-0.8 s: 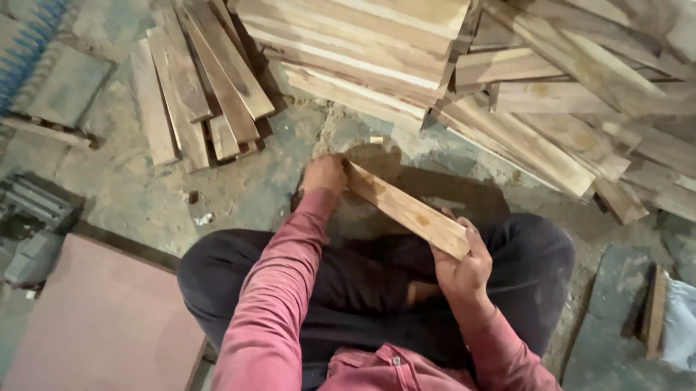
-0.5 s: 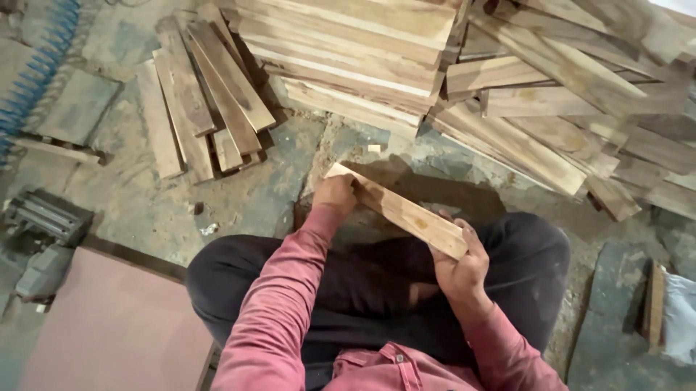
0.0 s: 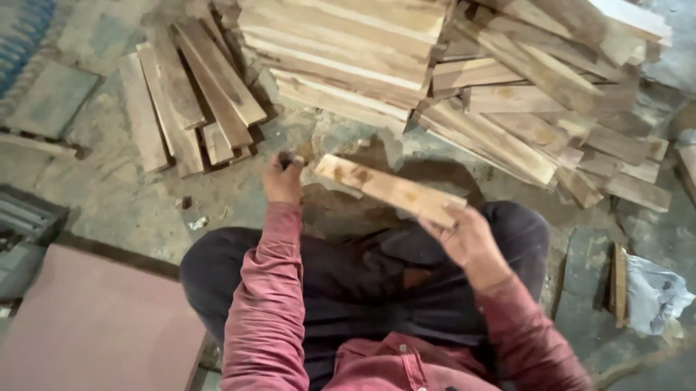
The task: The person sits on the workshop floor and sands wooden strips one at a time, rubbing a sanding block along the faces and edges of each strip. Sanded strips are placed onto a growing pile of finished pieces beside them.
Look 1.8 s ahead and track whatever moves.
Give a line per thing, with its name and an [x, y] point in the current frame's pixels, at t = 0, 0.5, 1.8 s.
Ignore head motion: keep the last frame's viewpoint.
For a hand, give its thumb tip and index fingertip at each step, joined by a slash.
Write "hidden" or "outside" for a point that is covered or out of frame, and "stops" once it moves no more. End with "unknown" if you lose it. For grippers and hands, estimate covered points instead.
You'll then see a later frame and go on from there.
small sanding block: [288, 161] [304, 154] [352, 193]
left hand: [300, 159]/[297, 155] [304, 160]/[300, 151] [344, 186]/[344, 181]
right hand: [446, 207]/[437, 197] [439, 226]/[457, 177] [447, 225]/[439, 195]

